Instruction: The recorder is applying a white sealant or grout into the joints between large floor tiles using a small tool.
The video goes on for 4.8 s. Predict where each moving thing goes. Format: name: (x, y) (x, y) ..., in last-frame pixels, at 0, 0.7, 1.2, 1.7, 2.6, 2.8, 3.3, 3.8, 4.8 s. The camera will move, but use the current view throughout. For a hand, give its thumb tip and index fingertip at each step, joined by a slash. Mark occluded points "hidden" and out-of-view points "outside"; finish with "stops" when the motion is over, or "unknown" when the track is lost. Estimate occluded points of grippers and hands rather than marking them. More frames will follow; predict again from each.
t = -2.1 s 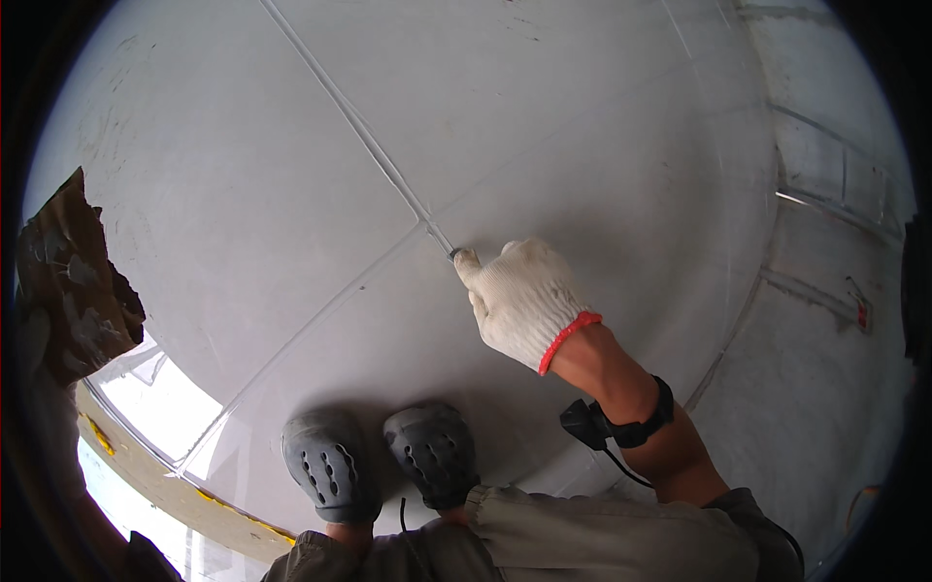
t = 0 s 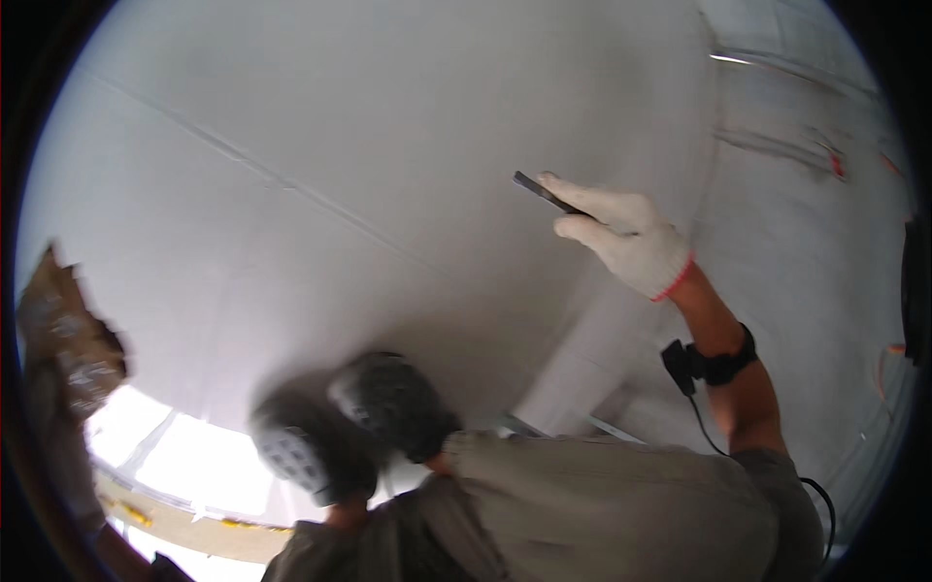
small metal grout tool: (549, 196) (178, 333) (261, 133) (570, 90) (763, 422) (769, 466) (596, 458) (691, 476) (757, 346)
grout-smeared cardboard piece: hidden (231, 378) (239, 366) hidden hidden (886, 190) (754, 266) (776, 22) (769, 45)
right hand: (569, 223)/(550, 179) (198, 295)/(224, 270) (291, 160)/(320, 139) (579, 127)/(573, 113) unknown

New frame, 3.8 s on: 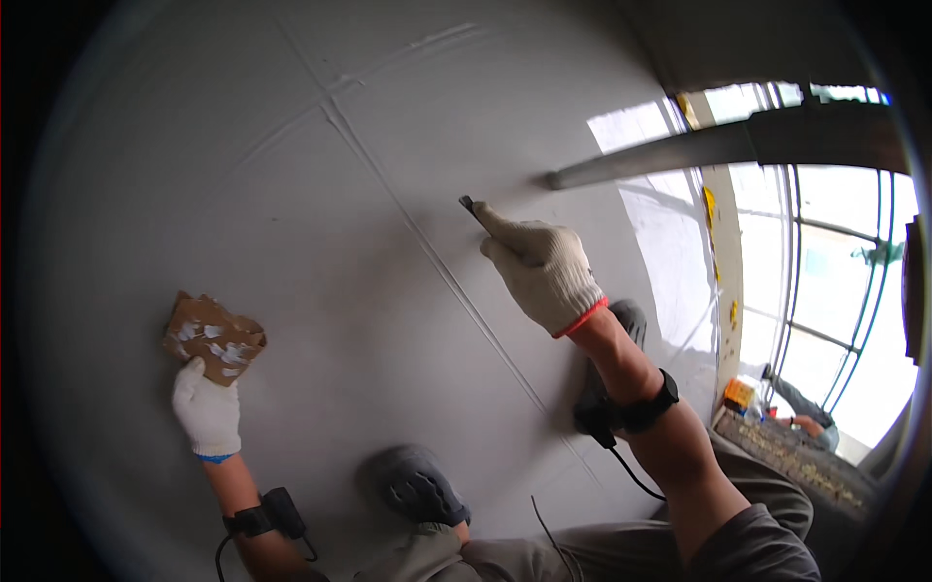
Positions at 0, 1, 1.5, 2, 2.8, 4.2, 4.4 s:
small metal grout tool: (473, 211) (339, 114) (347, 102) (361, 127) (541, 398) (740, 518) outside
grout-smeared cardboard piece: (213, 338) (229, 321) (234, 319) (236, 318) (233, 311) (573, 511) (700, 553)
left hand: (192, 360)/(197, 338) (208, 345)/(210, 316) (212, 343)/(216, 318) (213, 342)/(217, 315) (209, 334)/(216, 314) (576, 551)/(571, 439) outside/(714, 508)
right hand: (494, 245)/(481, 209) (369, 139)/(359, 130) (363, 117)/(368, 116) (384, 136)/(396, 138) (560, 410)/(555, 397) (741, 532)/(739, 514) outside

